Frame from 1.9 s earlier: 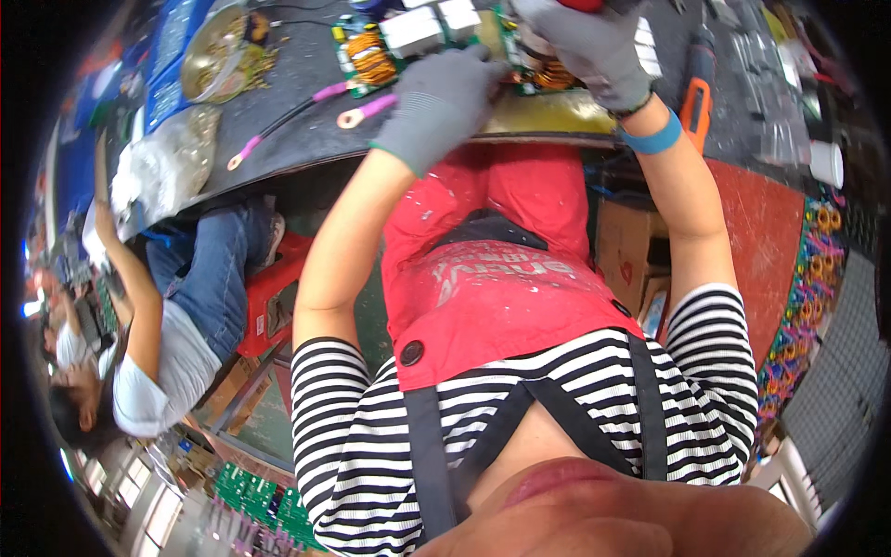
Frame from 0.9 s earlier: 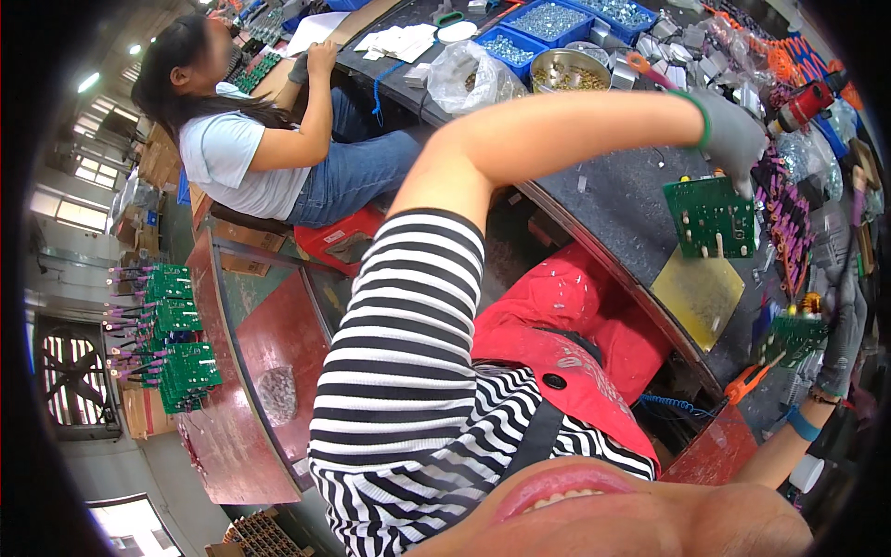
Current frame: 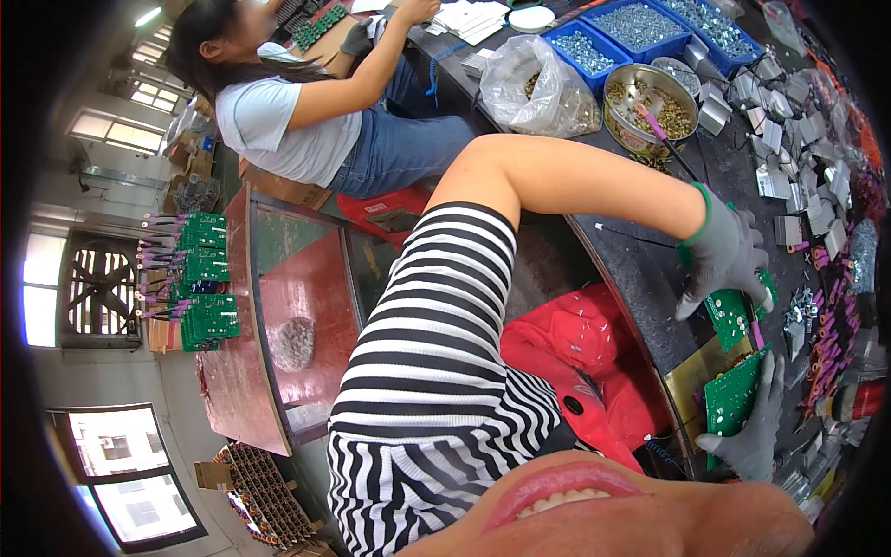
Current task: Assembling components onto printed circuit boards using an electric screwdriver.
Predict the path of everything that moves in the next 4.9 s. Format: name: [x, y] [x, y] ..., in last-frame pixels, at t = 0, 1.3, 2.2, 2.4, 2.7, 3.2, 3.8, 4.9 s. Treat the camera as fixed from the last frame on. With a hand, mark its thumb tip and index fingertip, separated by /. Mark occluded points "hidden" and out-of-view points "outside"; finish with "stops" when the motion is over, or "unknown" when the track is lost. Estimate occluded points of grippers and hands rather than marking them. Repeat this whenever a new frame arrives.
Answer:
green circuit board with pink-sleeved cables: [735, 309] [716, 283] stops
green circuit board with pink-sleeved cables: [734, 395] [753, 389] stops
red power screwdriver: [856, 401] [856, 401] hidden [864, 356] [810, 451] [817, 350] [781, 367] [766, 339]
left hand: [686, 314]/[770, 309] [704, 113]/[726, 81] [644, 18]/[645, 22] [624, 8]/[630, 10] [624, 1]/[630, 5] [676, 121]/[683, 136] [699, 314]/[694, 336] [671, 308]/[676, 316]
right hand: [693, 444]/[775, 354] [725, 466]/[810, 387] unknown

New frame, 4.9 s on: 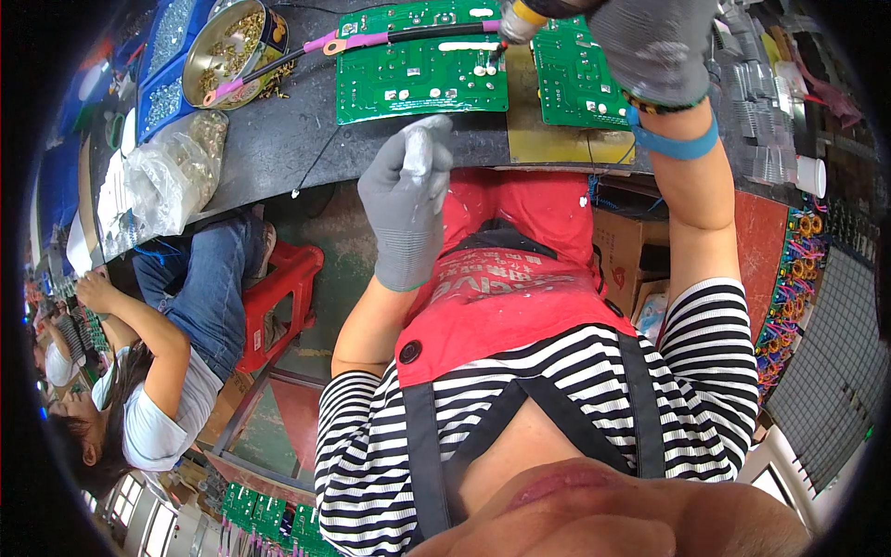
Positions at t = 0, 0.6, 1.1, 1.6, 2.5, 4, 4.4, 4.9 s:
green circuit board with pink-sleeved cables: [422, 61] [444, 56] [446, 59] [443, 51] stops
red power screwdriver: [536, 14] [521, 7] [524, 15] [526, 67] [597, 60] [593, 28] [642, 72] [636, 59]
left hand: [428, 120]/[454, 113] [350, 110]/[372, 110] [354, 120]/[366, 105] [491, 144]/[485, 127] [541, 150]/[521, 117] [434, 152]/[450, 141] [483, 133]/[500, 121] [476, 103]/[504, 118]

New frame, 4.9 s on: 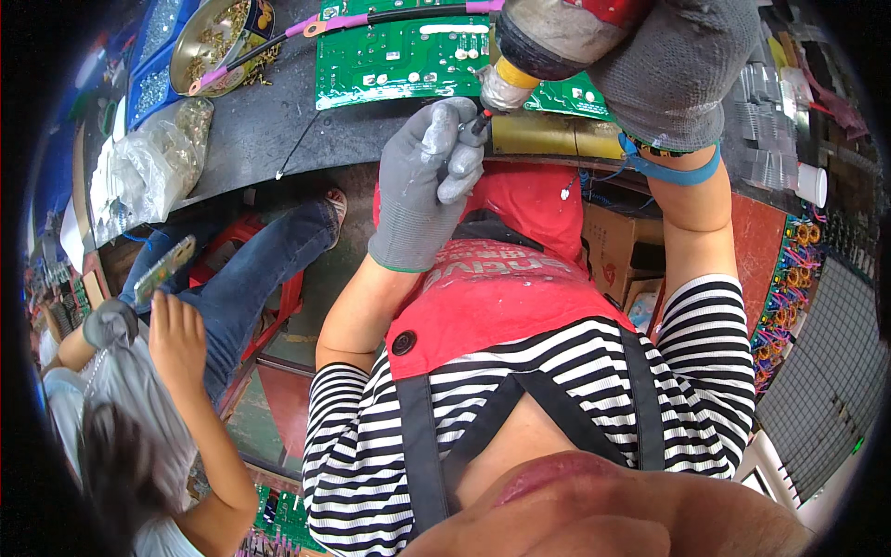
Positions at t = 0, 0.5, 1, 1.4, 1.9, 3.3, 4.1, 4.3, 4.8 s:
red power screwdriver: [557, 35] [545, 13] [558, 2] [562, 5] outside outside outside outside [543, 5]
left hand: [432, 99]/[464, 112] [432, 99]/[470, 113] [444, 94]/[482, 114] [455, 108]/[466, 113] [414, 130]/[433, 103] [336, 120]/[350, 116] [423, 106]/[436, 94] [428, 106]/[446, 92] [441, 113]/[466, 98]

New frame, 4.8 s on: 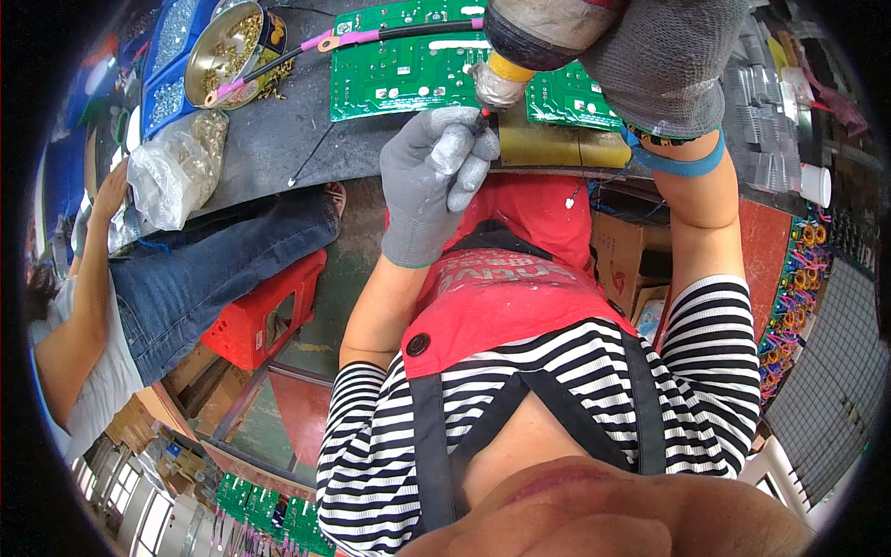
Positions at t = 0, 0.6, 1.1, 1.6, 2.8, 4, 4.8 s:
red power screwdriver: [540, 28] [533, 24] outside outside outside [655, 136] [663, 142]
left hand: [450, 128]/[473, 112] [437, 109]/[476, 97] [369, 136]/[384, 124] [353, 118]/[364, 125] [356, 117]/[366, 126] [505, 141]/[532, 139] [549, 171]/[557, 172]

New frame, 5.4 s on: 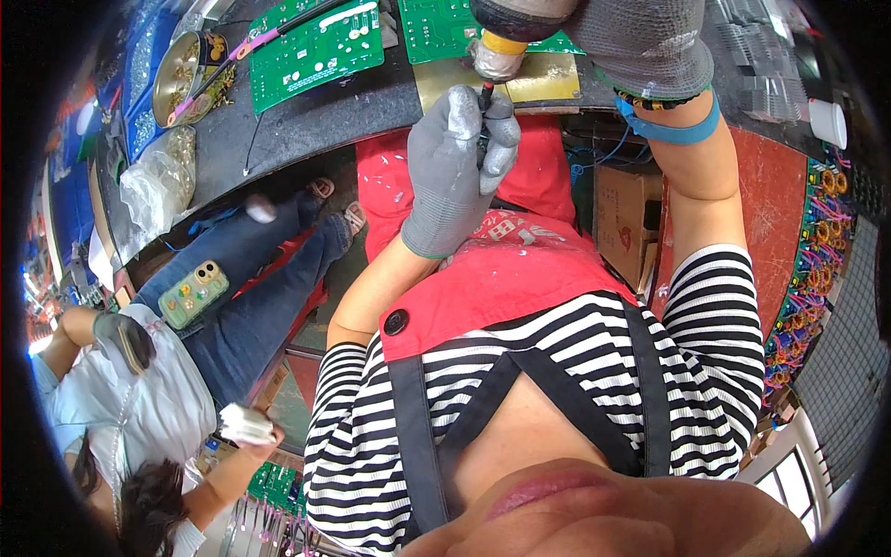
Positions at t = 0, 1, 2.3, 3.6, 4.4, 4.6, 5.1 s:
green circuit board with pink-sleeved cables: [445, 28] [490, 8] [481, 11] outside [482, 14] stops
red power screwdriver: [515, 19] outside hidden outside [545, 18] [518, 22] outside
left hand: [445, 90]/[498, 106] [403, 70]/[412, 56] [495, 64]/[535, 69] [399, 69]/[411, 66] [461, 114]/[480, 121] [454, 118]/[483, 133] [472, 97]/[509, 120]

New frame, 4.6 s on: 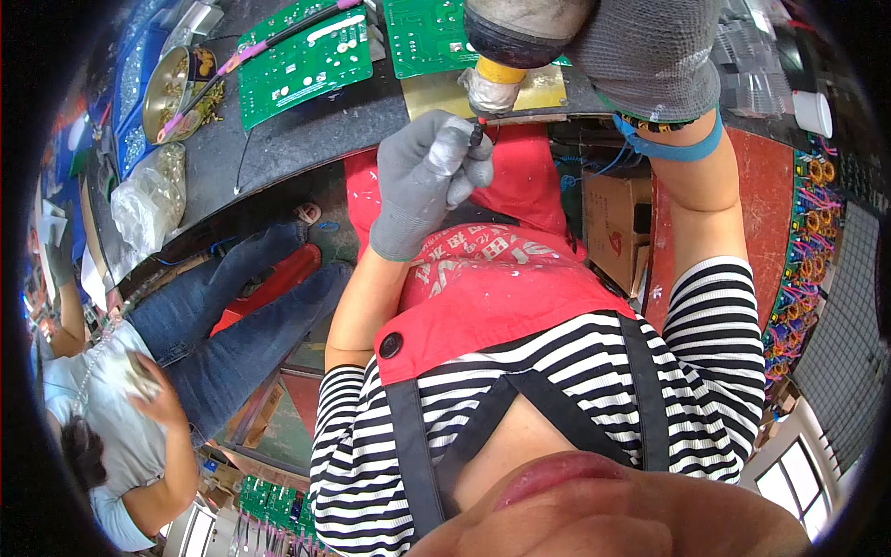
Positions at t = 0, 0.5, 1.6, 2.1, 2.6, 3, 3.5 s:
green circuit board with pink-sleeved cables: [434, 33] [434, 33] [483, 1] [507, 18] stops
red power screwdriver: [518, 31] outside outside outside outside outside hidden
left hand: [448, 129]/[476, 144] [465, 108]/[501, 131] [398, 89]/[408, 79] [438, 123]/[443, 105] [433, 117]/[447, 104] outside outside

